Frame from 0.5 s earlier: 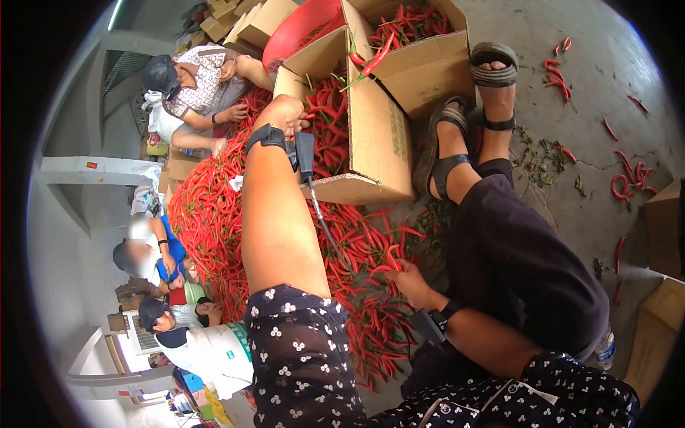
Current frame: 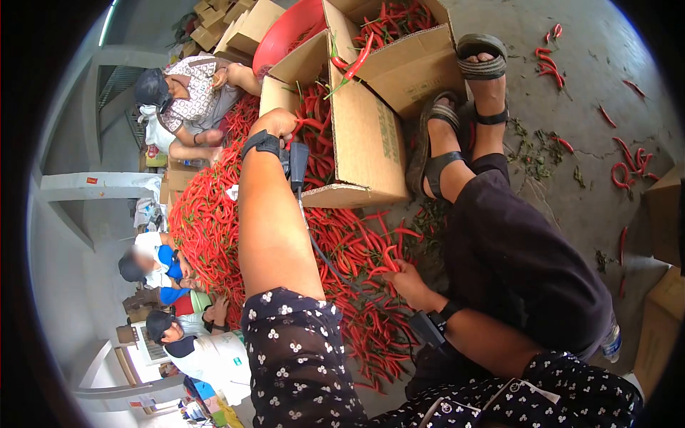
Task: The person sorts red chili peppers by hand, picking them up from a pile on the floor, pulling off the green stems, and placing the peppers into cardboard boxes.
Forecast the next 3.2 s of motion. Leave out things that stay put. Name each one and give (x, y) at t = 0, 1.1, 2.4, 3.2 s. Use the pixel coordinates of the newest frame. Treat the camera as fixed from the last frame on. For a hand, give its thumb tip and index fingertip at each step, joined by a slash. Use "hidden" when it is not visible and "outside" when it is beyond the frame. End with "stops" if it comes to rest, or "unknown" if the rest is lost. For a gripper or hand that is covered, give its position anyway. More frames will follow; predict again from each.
small bunch of curved red chili peppers: (389, 262) (216, 168) hidden hidden
left hand: (294, 125)/(295, 133) (384, 322)/(386, 320) (391, 319)/(391, 316) (390, 319)/(391, 316)
right hand: (383, 276)/(389, 261) (224, 179)/(228, 127) (468, 134)/(467, 131) (462, 117)/(465, 113)

